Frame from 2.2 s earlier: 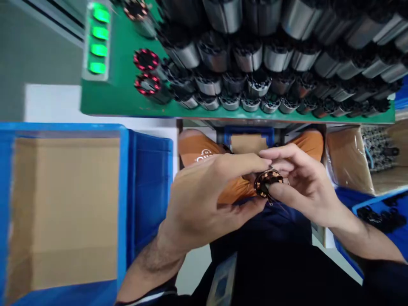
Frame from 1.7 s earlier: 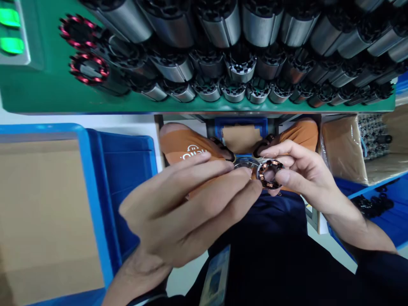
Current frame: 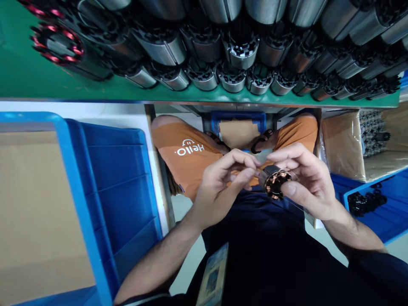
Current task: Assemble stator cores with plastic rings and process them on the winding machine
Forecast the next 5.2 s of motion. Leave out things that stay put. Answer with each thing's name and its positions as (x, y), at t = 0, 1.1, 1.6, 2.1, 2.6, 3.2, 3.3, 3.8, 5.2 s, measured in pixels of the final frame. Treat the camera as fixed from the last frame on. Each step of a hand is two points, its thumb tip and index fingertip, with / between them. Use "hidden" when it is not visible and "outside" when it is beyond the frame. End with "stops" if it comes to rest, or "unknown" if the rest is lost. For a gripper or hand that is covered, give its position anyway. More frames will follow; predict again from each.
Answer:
copper-wound stator core: (274, 182) (273, 180) (257, 177) (256, 179) (247, 176) (238, 171) (241, 173) (249, 179) (261, 181)
left hand: (255, 170)/(253, 173) (282, 195)/(278, 143) (283, 190)/(266, 155) (288, 199)/(271, 163) (284, 193)/(264, 161) (271, 172)/(250, 160) (276, 176)/(252, 167) (285, 180)/(261, 165) (266, 189)/(271, 165)
right hand: (274, 195)/(269, 161) (272, 181)/(275, 176) (301, 160)/(298, 161) (263, 196)/(271, 181) (264, 183)/(276, 181) (262, 179)/(258, 161) (257, 175)/(256, 163) (253, 176)/(261, 164) (290, 182)/(293, 181)

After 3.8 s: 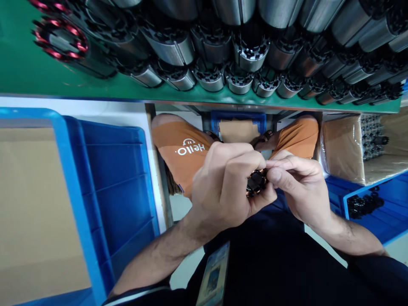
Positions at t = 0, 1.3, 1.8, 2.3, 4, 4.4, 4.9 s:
copper-wound stator core: (256, 182) (266, 183) (267, 184) (265, 185) outside outside outside
left hand: (291, 184)/(267, 168) (270, 191)/(276, 168) (269, 191)/(274, 172) (267, 193)/(274, 176) (13, 30)/(20, 37) outside unknown
right hand: (259, 179)/(268, 167) (297, 186)/(299, 184) (281, 212)/(322, 201) (282, 195)/(328, 192) (278, 185)/(285, 187) (278, 195)/(282, 191) (290, 181)/(269, 165)

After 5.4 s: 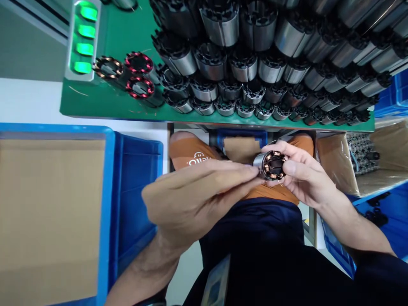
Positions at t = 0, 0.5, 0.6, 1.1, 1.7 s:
copper-wound stator core: (270, 165) (284, 157) (274, 160) (272, 178) (263, 180)
left hand: (256, 180)/(260, 177) (253, 175)/(247, 168) (262, 174)/(256, 165) (266, 173)/(263, 170) (271, 192)/(266, 160)
right hand: (276, 167)/(260, 154) (285, 165)/(285, 146) (274, 170)/(278, 151) (270, 190)/(271, 167) (260, 194)/(262, 167)

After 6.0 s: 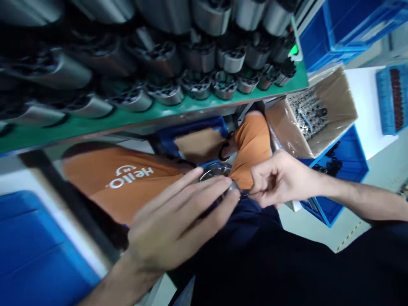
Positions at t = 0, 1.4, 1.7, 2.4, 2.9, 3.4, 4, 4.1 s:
copper-wound stator core: (232, 190) (181, 186) (162, 207) (139, 192) (159, 183) outside outside outside
blue-handled wire cutters: hidden (305, 180) (208, 195) (192, 178) (184, 187) (205, 171) (218, 180) (217, 182)
left hand: (234, 195)/(240, 192) (204, 184)/(176, 193) (168, 204)/(133, 227) (94, 217)/(109, 215) (90, 205)/(129, 201) unknown
right hand: (245, 209)/(259, 204) (276, 192)/(268, 179) (223, 206)/(170, 196) (203, 186)/(160, 168) (196, 184)/(132, 174) (208, 178)/(186, 162) (221, 185)/(209, 173) (220, 186)/(208, 176)

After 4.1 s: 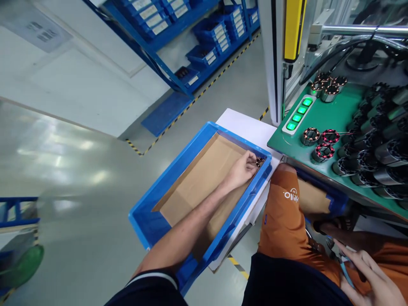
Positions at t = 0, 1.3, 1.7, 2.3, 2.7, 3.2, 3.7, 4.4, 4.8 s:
copper-wound stator core: (310, 138) (394, 263) (394, 274) (399, 256) outside (245, 163) (252, 158) stops
red-wound stator core: (323, 154) (323, 154) (323, 154) (323, 154) (323, 154) (323, 154) (323, 154) (338, 179) (402, 274)
blue-handled wire cutters: (342, 264) outside outside (404, 285) outside (361, 255) (348, 255) (379, 280) outside
left hand: (257, 168)/(257, 164) outside outside outside/(391, 262) outside/(406, 269) (253, 172)/(247, 166) (250, 164)/(252, 157) (346, 192)/(344, 190) outside/(403, 283)
right hand: (343, 273)/(337, 248) outside outside/(403, 267) (396, 286)/(396, 253) (397, 281)/(402, 255) (358, 264)/(354, 235) (346, 262)/(340, 236) (370, 286)/(363, 250) outside

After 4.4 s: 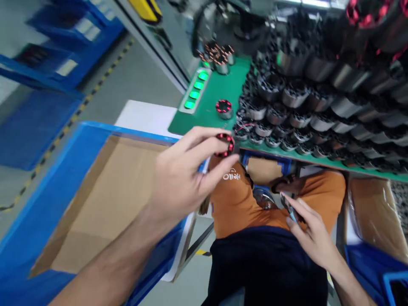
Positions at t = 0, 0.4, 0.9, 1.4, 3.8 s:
red-wound stator core: (224, 144) (280, 199) (281, 205) (286, 189) (36, 261)
blue-handled wire cutters: (290, 209) (301, 212) (302, 214) (298, 209) hidden
left hand: (237, 154)/(234, 153) (292, 204)/(280, 205) (300, 212)/(284, 209) (293, 193)/(282, 196) (77, 226)/(42, 255)
right hand: (287, 216)/(279, 194) (295, 220)/(290, 190) (297, 223)/(286, 196) (293, 214)/(291, 187) unknown

